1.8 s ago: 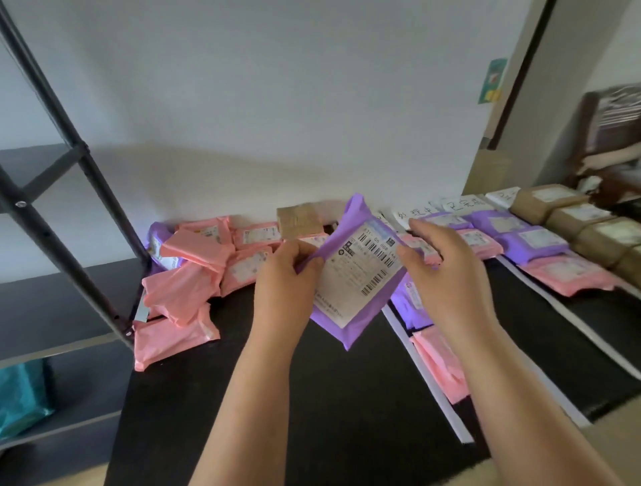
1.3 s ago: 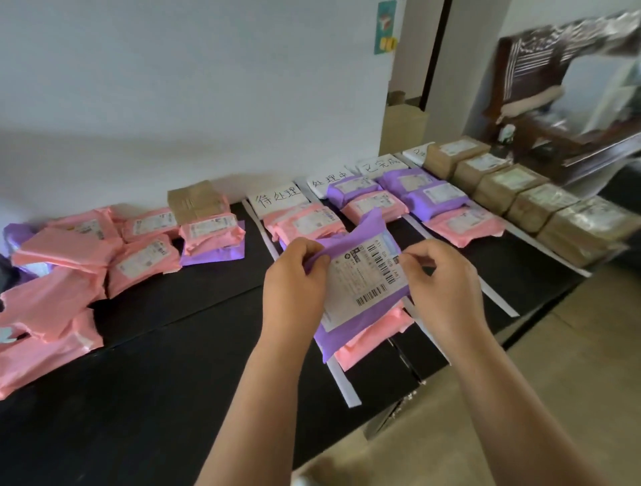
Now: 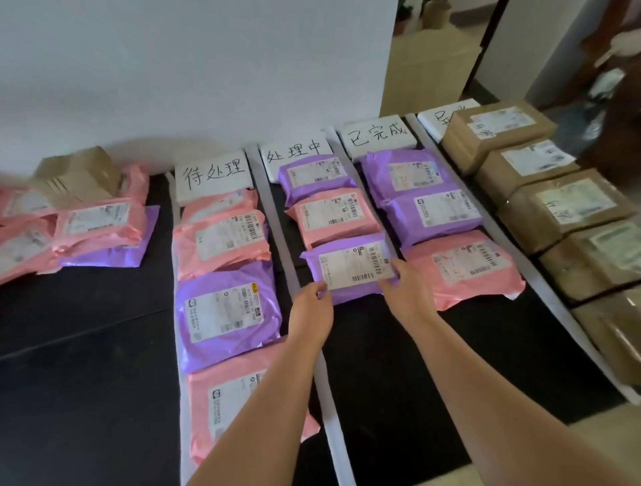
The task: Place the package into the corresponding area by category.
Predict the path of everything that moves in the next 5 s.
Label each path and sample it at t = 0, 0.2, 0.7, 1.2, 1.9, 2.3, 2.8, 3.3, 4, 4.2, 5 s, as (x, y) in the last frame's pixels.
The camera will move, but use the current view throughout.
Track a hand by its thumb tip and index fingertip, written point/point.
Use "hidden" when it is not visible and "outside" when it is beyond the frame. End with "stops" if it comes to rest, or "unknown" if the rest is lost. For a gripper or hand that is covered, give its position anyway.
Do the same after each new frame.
pink mailer with QR label: (22, 251) (22, 251) (22, 251) (22, 251) (22, 251) (22, 251) (22, 251) (22, 251) (22, 251) (33, 269) (51, 334)
small pink mailer with white label: (22, 203) (22, 203) (22, 203) (22, 203) (22, 203) (22, 203) (22, 203) (22, 203) (24, 202) (25, 206) (20, 264)
left hand: (322, 291)/(323, 280) (329, 291)/(330, 279) (309, 297)/(292, 272) (116, 413)/(116, 373) outside outside outside outside outside outside outside
right hand: (384, 272)/(380, 268) (382, 269)/(380, 260) (358, 273)/(368, 245) (192, 363)/(203, 324) outside outside outside outside outside/(3, 205) outside/(0, 211) outside

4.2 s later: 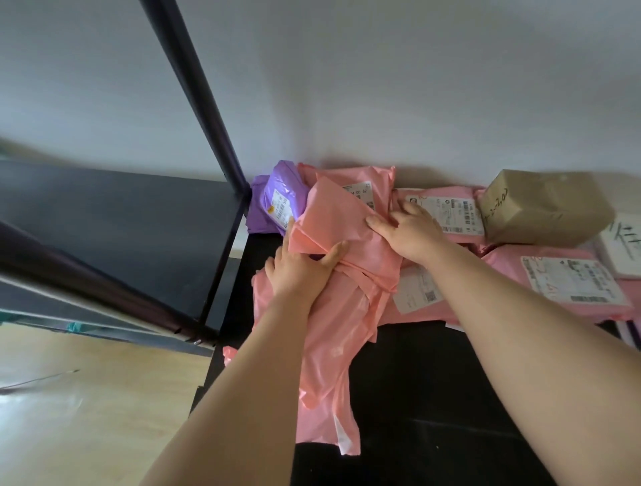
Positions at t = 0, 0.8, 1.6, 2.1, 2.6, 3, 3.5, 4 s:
pink mailer labeled 270-270: (330, 326) outside outside outside outside outside hidden hidden
pink mailer with white label: (324, 419) outside outside stops
pink mailer labeled 101-101: (262, 293) outside outside hidden hidden hidden hidden hidden
plain pink mailer: (344, 230) (374, 365) outside outside stops
small purple mailer: (283, 196) (286, 331) outside stops
pink mailer with QR label: (416, 293) (460, 411) outside stops
small pink mailer with white label: (443, 214) (464, 303) (492, 367) stops
pink mailer with barcode label: (359, 188) (374, 297) (396, 351) (396, 351) (396, 351) hidden hidden hidden
left hand: (346, 241)/(299, 232) (372, 385)/(304, 356) outside outside outside unknown
right hand: (367, 216)/(388, 202) (387, 332)/(397, 305) (448, 485)/(444, 431) outside outside unknown

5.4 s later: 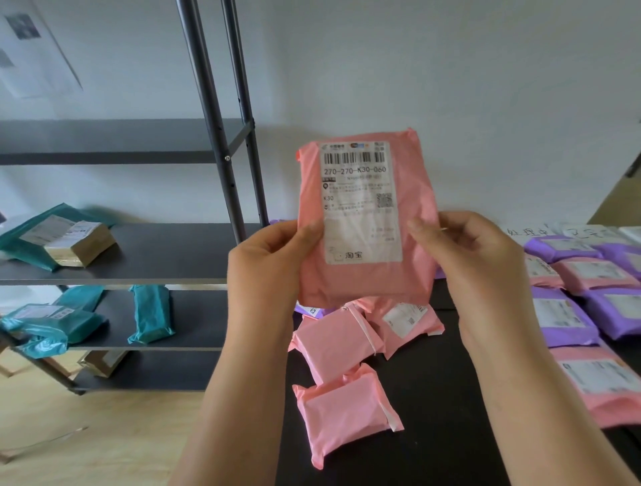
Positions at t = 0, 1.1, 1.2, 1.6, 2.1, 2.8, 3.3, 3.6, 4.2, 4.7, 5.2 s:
pink mailer labeled 270-270: (365, 220) (369, 252) (368, 250) (404, 277) (487, 314) (591, 372) (576, 360) (581, 358) (588, 357) stops
left hand: (319, 219)/(323, 223) (325, 240)/(327, 239) (323, 239)/(326, 232) (365, 260)/(373, 251) (456, 275)/(461, 263) (566, 370)/(555, 365) (583, 369)/(571, 361) (579, 364)/(562, 345) (401, 357)/(388, 341) (305, 433)/(289, 413) (319, 436)/(318, 428)
right hand: (414, 219)/(420, 221) (421, 245)/(426, 251) (417, 249)/(421, 251) (461, 259)/(469, 225) (551, 299)/(547, 294) outside (632, 377)/(618, 352) (630, 362)/(626, 343) (502, 338)/(497, 323) (384, 401)/(389, 377) (391, 406)/(392, 392)

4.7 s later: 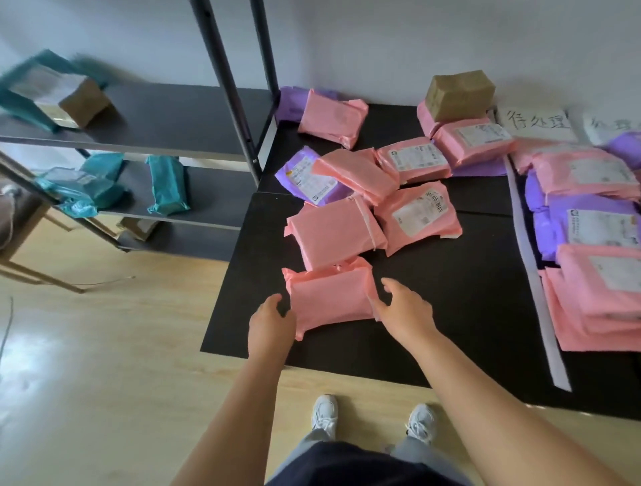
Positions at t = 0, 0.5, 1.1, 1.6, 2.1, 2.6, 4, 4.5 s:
pink mailer with white label: (332, 297) (340, 304) (390, 202) (381, 131) (380, 127) (400, 145) (418, 123) (419, 130)
left hand: (288, 310)/(276, 292) (301, 315)/(303, 308) (317, 190)/(331, 200) (306, 121)/(311, 89) (286, 115)/(276, 73) (322, 129)/(305, 65) (354, 112)/(338, 94) (372, 121)/(378, 100)
right hand: (371, 295)/(383, 273) (378, 300)/(383, 288) (451, 182)/(459, 187) (449, 138)/(478, 95) (491, 103)/(500, 105) (512, 116)/(517, 109) (467, 126)/(462, 124) (511, 59)/(497, 85)

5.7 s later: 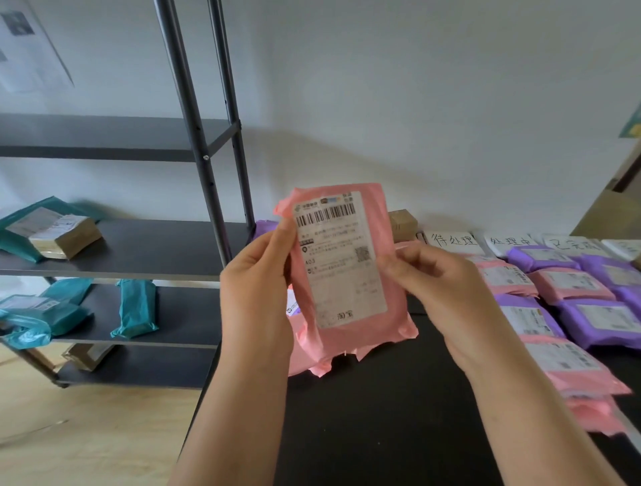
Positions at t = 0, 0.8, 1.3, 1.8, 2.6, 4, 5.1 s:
pink mailer with white label: (343, 268) (345, 276) (343, 273) (397, 323) (539, 329) (584, 449) (609, 445)
left hand: (299, 222)/(313, 229) (313, 252)/(318, 268) (315, 258)/(322, 258) (374, 309)/(381, 319) (518, 320)/(496, 290) (569, 470)/(560, 439) (336, 370)/(327, 350)
right hand: (379, 260)/(375, 271) (381, 252)/(378, 253) (386, 277)/(390, 253) (450, 314)/(454, 289) (606, 331)/(608, 328) (640, 475)/(629, 447) (418, 350)/(411, 339)

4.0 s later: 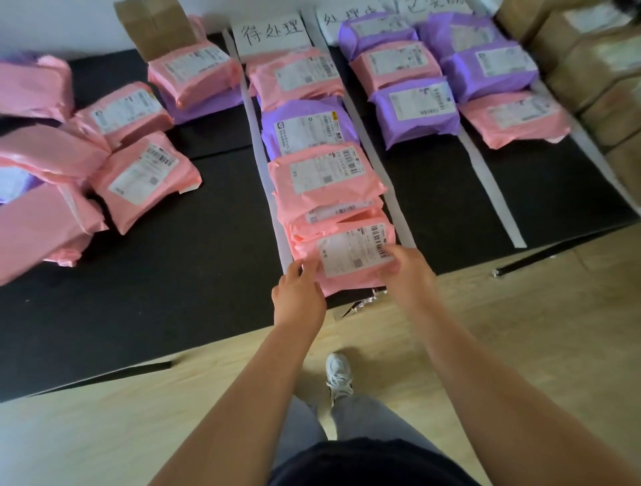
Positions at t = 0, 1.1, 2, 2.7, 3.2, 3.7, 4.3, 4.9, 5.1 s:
pink mailer with white label: (351, 256) (377, 245) stops
pink mailer labeled 101-101: (40, 228) (40, 228) (18, 228) outside outside (6, 110) outside outside outside
left hand: (309, 286)/(316, 258) (7, 269)/(1, 247) outside outside outside outside outside outside outside
right hand: (382, 267)/(384, 244) (122, 214)/(123, 200) (67, 215)/(66, 200) outside/(0, 108) outside outside outside outside outside

